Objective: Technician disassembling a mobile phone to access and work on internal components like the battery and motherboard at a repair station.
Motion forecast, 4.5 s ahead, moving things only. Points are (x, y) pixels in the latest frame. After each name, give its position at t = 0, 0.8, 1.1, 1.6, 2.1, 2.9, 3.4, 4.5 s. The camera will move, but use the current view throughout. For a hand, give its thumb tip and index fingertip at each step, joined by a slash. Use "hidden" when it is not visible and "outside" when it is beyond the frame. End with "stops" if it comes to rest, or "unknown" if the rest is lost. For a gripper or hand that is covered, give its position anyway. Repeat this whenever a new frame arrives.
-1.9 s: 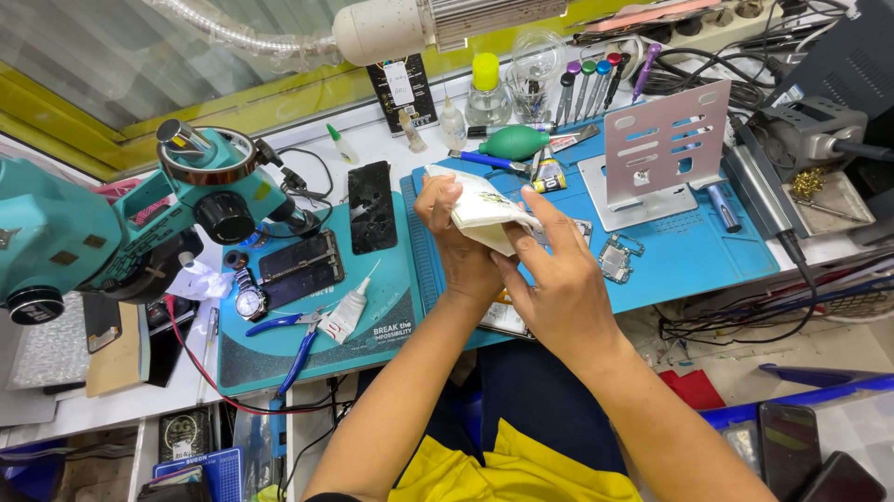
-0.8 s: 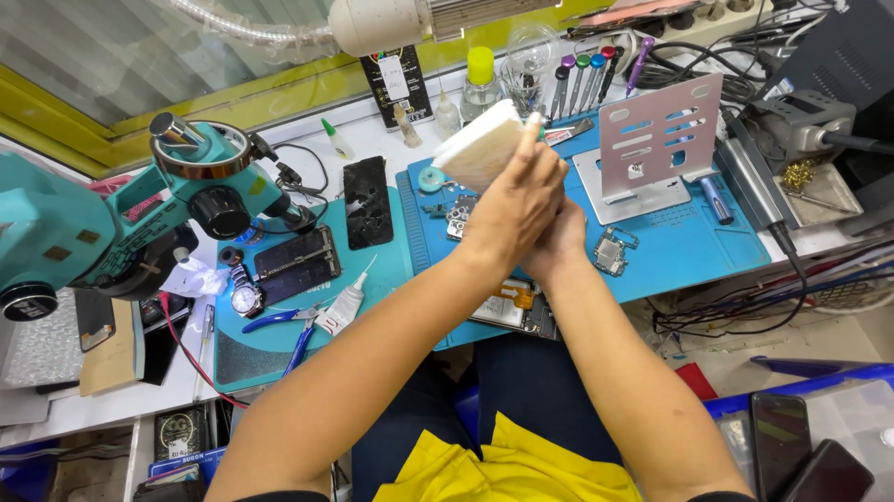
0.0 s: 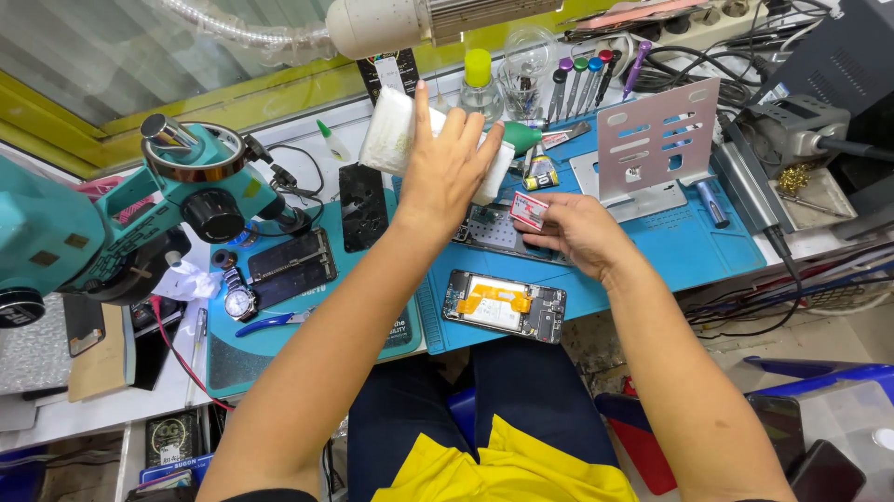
white padded envelope: (419, 142) (443, 164) (433, 179) stops
small red and white packet: (528, 211) (527, 215) (521, 210) (489, 216) (489, 218) (489, 220) (489, 220) hidden
opened phone with orange flex cable: (504, 305) (504, 305) (504, 305) (504, 305) (504, 305) (493, 305) (495, 302) (477, 213)
left hand: (468, 171)/(501, 122) (444, 194)/(480, 125) (496, 181)/(499, 149) (476, 186)/(483, 159) (529, 224)/(539, 205) (448, 231)/(425, 196) (418, 266)/(386, 237) (466, 292)/(461, 251)
right hand: (541, 211)/(523, 202) (545, 220)/(544, 191) (539, 214)/(540, 183) (550, 207)/(551, 177) (572, 198)/(546, 185) (512, 339)/(513, 259) (512, 334)/(518, 270) (601, 292)/(620, 245)

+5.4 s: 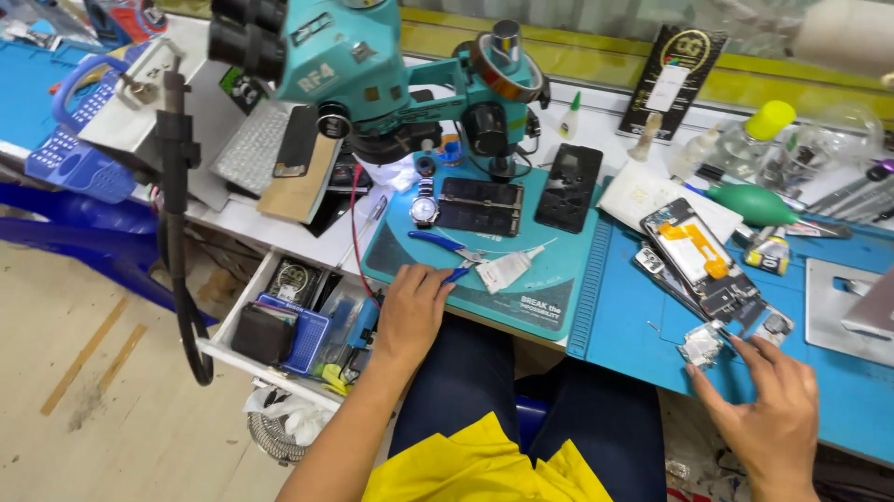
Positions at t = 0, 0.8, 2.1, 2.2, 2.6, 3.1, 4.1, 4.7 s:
phone motherboard: (703, 344) (704, 343) (704, 343) (704, 343) (704, 343) (704, 343) (711, 335) (592, 273)
blue-handled cutting pliers: (450, 258) (302, 230) stops
white glue tube: (507, 269) (507, 269) (847, 378) (877, 388) (868, 378) (893, 396) stops
black circuit board holder: (479, 206) (479, 206) (479, 206) (479, 206) (496, 242) (515, 262) (559, 273) (523, 272)
left hand: (450, 283)/(449, 269) (309, 241)/(306, 231) (448, 212)/(455, 200) (426, 209)/(433, 197) (475, 245)/(474, 205) (524, 300)/(527, 230) (550, 301)/(545, 254) (569, 267)/(548, 229)
right hand: (697, 373)/(735, 342) (611, 321)/(618, 298) unknown

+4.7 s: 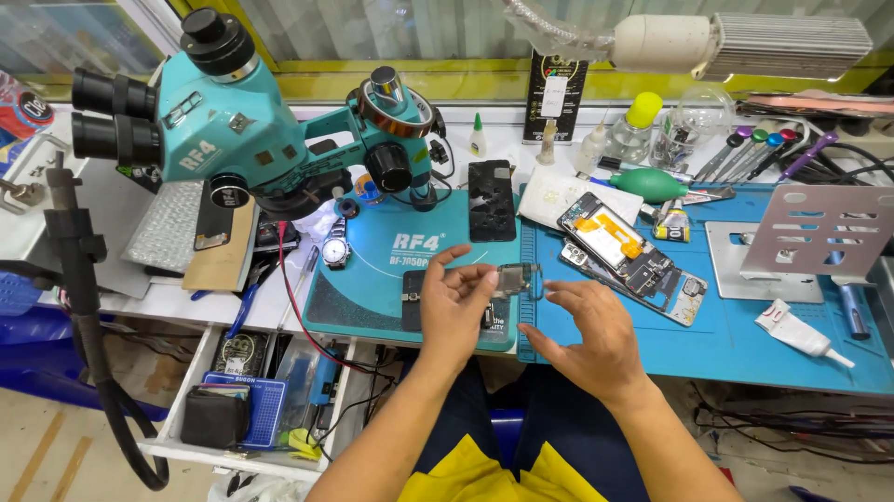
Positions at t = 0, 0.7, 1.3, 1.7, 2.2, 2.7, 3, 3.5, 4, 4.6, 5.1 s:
phone motherboard: (515, 280) (481, 292) (483, 274) (469, 282) (475, 280) (477, 277) (485, 275) (498, 268) (476, 280) (470, 287) (470, 286)
black circuit board holder: (419, 301) (419, 301) (441, 295) (426, 292) (434, 294) (440, 297) (442, 298) (447, 299) stops
left hand: (498, 278)/(472, 246) (487, 274)/(464, 204) (449, 304)/(449, 254) (442, 311)/(432, 253) (423, 300)/(415, 251) (420, 292)/(414, 296) (414, 291)/(408, 292) (440, 299)/(412, 281) (452, 313)/(447, 251) (466, 317)/(450, 236) (466, 315)/(451, 235)
right hand: (524, 318)/(548, 295) (489, 318)/(485, 272) (493, 304)/(509, 248) (480, 311)/(490, 251) (483, 311)/(495, 245) (486, 308)/(500, 242) (491, 304)/(508, 236) (505, 297)/(526, 226) (488, 311)/(497, 238) (496, 295)/(497, 236) (496, 275)/(484, 232)

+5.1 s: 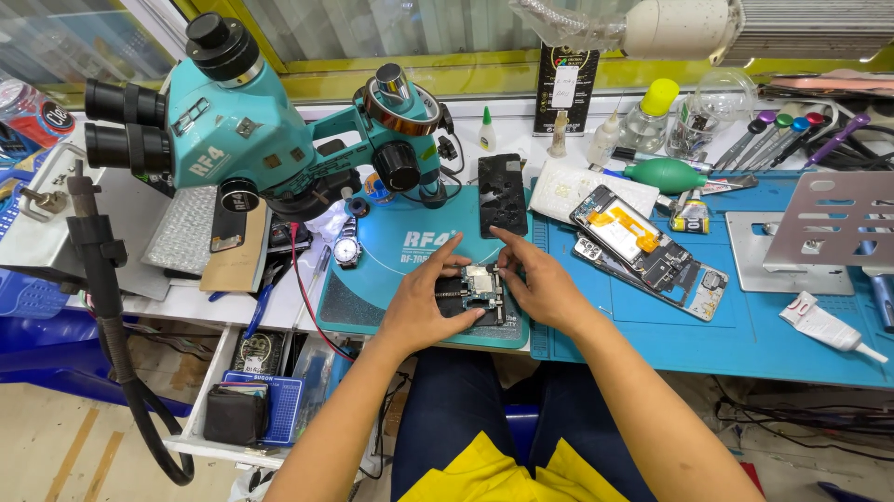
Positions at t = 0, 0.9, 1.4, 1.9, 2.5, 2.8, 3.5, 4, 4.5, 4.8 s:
left hand: (478, 315)/(460, 234) (478, 314)/(462, 233) (479, 314)/(462, 233) (477, 314)/(461, 231) (480, 315)/(462, 232) (479, 315)/(462, 232) (480, 316)/(462, 233) (480, 316)/(462, 233) (476, 320)/(466, 236) (450, 306)/(451, 242)
right hand: (508, 273)/(494, 230) (507, 279)/(494, 234) (515, 313)/(503, 261) (509, 307)/(497, 262) (510, 308)/(499, 261) (515, 303)/(507, 255) (510, 280)/(497, 240) (492, 320)/(484, 242) stops

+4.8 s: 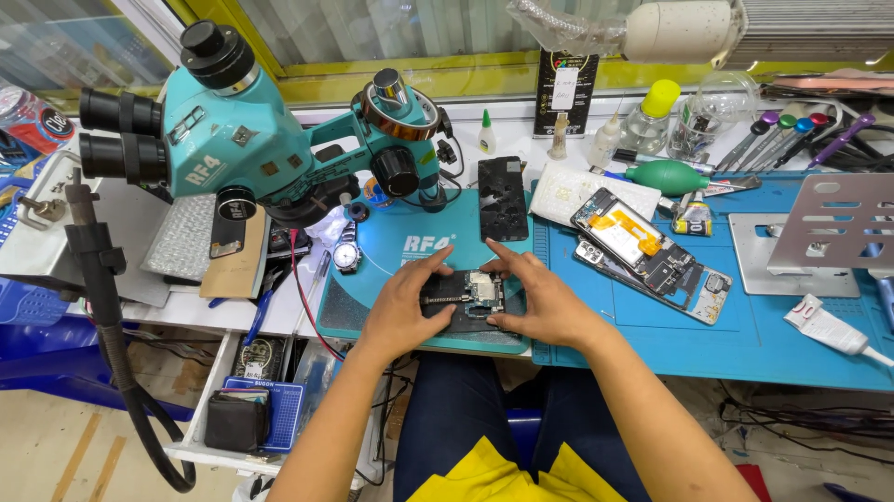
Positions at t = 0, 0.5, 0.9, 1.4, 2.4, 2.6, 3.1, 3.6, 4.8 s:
black circuit board holder: (460, 301) (458, 300) (458, 301) (459, 301) (457, 300) (457, 302) (453, 302) (451, 304) (413, 295)
left hand: (451, 310)/(451, 246) (457, 304)/(458, 257) (456, 306)/(456, 256) (462, 302)/(460, 251) (412, 309)/(416, 281) (418, 305)/(418, 295) (426, 303)/(421, 300) (424, 305)/(419, 300) (423, 302)/(413, 299)
right hand: (492, 323)/(487, 243) (492, 321)/(486, 240) (493, 321)/(487, 238) (494, 321)/(486, 239) (515, 324)/(513, 242) (518, 328)/(507, 250) (523, 327)/(498, 258) (512, 303)/(494, 251) (434, 296)/(456, 296)

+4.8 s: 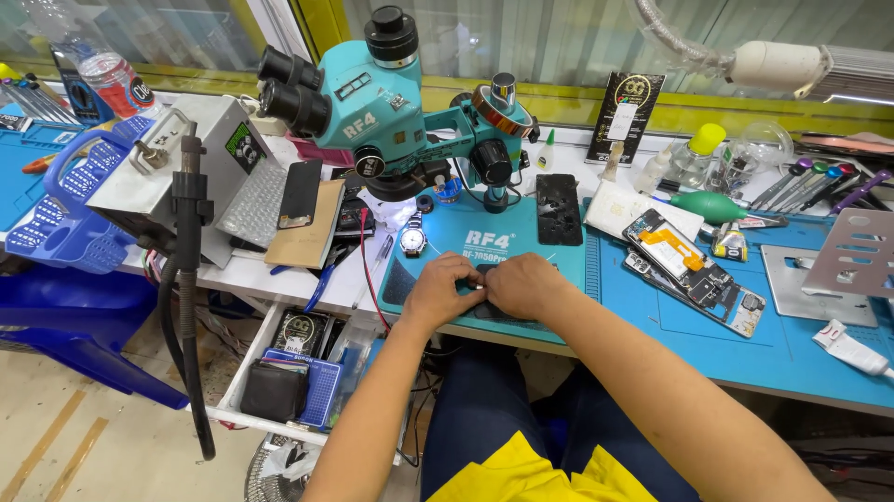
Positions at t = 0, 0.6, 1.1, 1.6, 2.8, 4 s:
phone motherboard: (548, 283) (548, 283) (548, 283) (548, 283) (548, 283) (530, 285)
black circuit board holder: (474, 284) (475, 281) (475, 282) (517, 299) (517, 290) (508, 288)
teal stereo microscope: (374, 105) (374, 105) (374, 105) (372, 110) (564, 163) (564, 163)
left hand: (489, 289)/(478, 286) (487, 292)/(476, 286) (487, 290)/(474, 287) (237, 154)/(289, 101) (514, 316)/(490, 288) (515, 318)/(500, 256)
right hand: (491, 289)/(509, 293) (503, 283)/(505, 299) (508, 285)/(506, 297) (575, 326)/(589, 290) (596, 313)/(610, 262) (560, 313)/(554, 254)

